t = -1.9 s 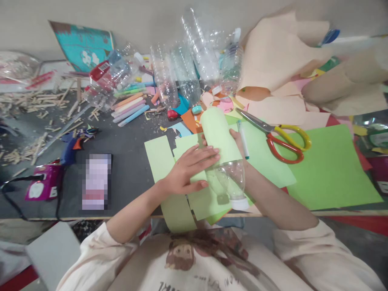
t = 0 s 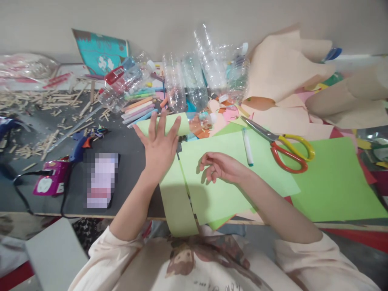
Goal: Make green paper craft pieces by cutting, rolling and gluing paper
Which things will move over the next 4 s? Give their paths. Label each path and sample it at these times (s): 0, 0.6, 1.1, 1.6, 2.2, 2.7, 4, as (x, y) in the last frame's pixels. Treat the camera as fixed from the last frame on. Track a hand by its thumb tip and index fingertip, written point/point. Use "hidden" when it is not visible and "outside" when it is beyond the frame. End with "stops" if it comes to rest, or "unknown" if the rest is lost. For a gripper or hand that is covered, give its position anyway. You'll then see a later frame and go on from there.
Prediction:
light green paper strip: (175, 191) (175, 191) (177, 192) (187, 152) (194, 154) (201, 159) (212, 152)
left hand: (179, 138)/(182, 120) (160, 145)/(159, 143) (169, 158)/(162, 158) (176, 108)/(179, 114) (172, 110)/(179, 110) (186, 120)/(190, 121) (194, 148)/(187, 149)
right hand: (204, 156)/(204, 162) (203, 157)/(203, 165) (205, 156)/(201, 158) (196, 174)/(182, 170) (208, 160)/(196, 160) (204, 161)/(210, 165) (224, 144)/(230, 142)

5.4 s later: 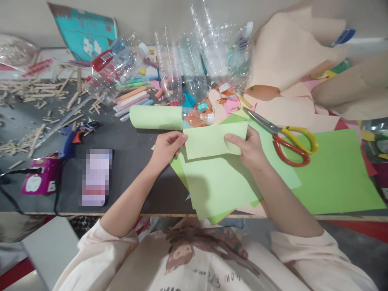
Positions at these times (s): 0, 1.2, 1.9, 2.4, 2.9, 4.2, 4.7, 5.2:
light green paper strip: (214, 141) (215, 139) (214, 139) (202, 130) (199, 129) (197, 129) (190, 134) (201, 163)
left hand: (189, 138)/(184, 146) (188, 139)/(185, 143) (188, 138)/(185, 143) (174, 129)/(170, 136) (170, 127)/(167, 134) (167, 125)/(165, 132) (163, 127)/(157, 133) (192, 146)/(189, 148)
right hand: (224, 135)/(227, 130) (223, 133)/(228, 130) (222, 133)/(227, 129) (227, 131)/(237, 124) (225, 133)/(225, 128) (224, 137)/(223, 116) (234, 134)/(233, 105) (202, 159)/(201, 151)

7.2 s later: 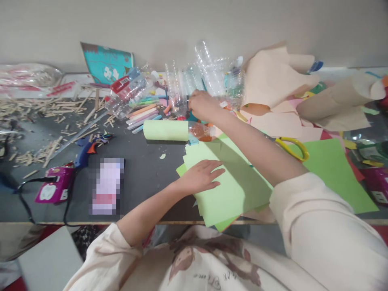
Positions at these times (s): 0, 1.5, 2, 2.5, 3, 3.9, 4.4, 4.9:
plastic bottle wrapped in green paper: (178, 131) (181, 134) (193, 123) stops
black pen: hidden (265, 147) (233, 166) (230, 162) (248, 145) (274, 152) (268, 162) (236, 159)
left hand: (219, 183)/(222, 171) (179, 144)/(183, 127) (201, 149)/(205, 139) (213, 193)/(224, 178) (213, 190)/(225, 178) (207, 183)/(216, 176) (205, 189)/(202, 152) (206, 190)/(202, 154)
right hand: (191, 106)/(189, 112) (250, 142)/(258, 152) (224, 162)/(214, 157) (224, 161)/(213, 151) (243, 152)/(243, 143) (248, 144)/(249, 143) (251, 149)/(242, 145) (213, 153)/(208, 162)

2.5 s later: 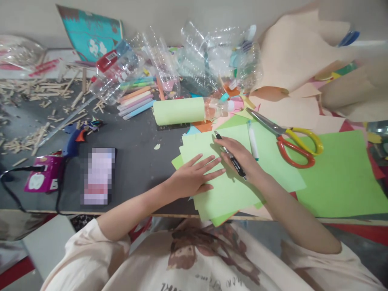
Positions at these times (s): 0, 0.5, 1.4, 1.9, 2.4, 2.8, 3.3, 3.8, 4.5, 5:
black pen: (230, 155) (253, 137) (284, 145) (274, 156) (238, 152) (232, 159) (230, 163) (227, 163) (228, 165) (230, 164)
left hand: (211, 186)/(223, 171) (210, 184)/(224, 171) (204, 176)/(215, 169) (202, 183)/(201, 143) (203, 183)/(201, 145) (200, 177)/(200, 144) stops
right hand: (224, 153)/(213, 142) (246, 144)/(248, 134) (253, 135)/(254, 134) (256, 141)/(246, 136) (212, 145)/(206, 154) (203, 159)/(204, 160) (205, 162)/(208, 164) (204, 163)/(207, 166) (206, 162)/(208, 166) (206, 159)/(208, 164)

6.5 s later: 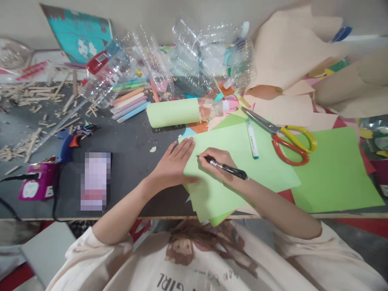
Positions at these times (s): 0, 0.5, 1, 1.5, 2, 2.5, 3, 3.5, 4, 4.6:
black pen: (223, 167) (226, 163) (239, 157) (236, 151) (237, 150) (241, 148) (243, 145) (244, 142) (243, 144) (244, 140)
right hand: (202, 158)/(204, 163) (206, 156)/(208, 162) (213, 151)/(217, 157) (209, 149)/(217, 155) (211, 148)/(219, 154) (214, 146)/(222, 153) (216, 146)/(224, 152) (216, 146)/(225, 151) (215, 146)/(224, 152) (220, 149)/(229, 153)

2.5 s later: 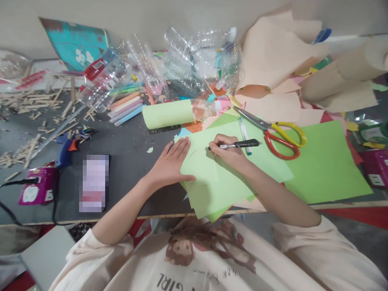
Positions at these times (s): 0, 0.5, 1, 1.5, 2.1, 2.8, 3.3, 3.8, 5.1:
light green paper strip: (199, 160) (199, 160) (199, 160) (199, 160) (199, 160) (199, 160) (199, 160) (200, 159) (186, 140)
black pen: (234, 145) (236, 143) (237, 140) (236, 141) (237, 138) (238, 137) (233, 145) (228, 150) (215, 159)
right hand: (209, 146)/(217, 152) (211, 145)/(219, 150) (210, 145)/(219, 150) (210, 145)/(219, 151) (215, 148)/(223, 151) (216, 148)/(224, 150) (214, 136)/(209, 133) (205, 148)/(207, 132) (212, 146)/(202, 145)

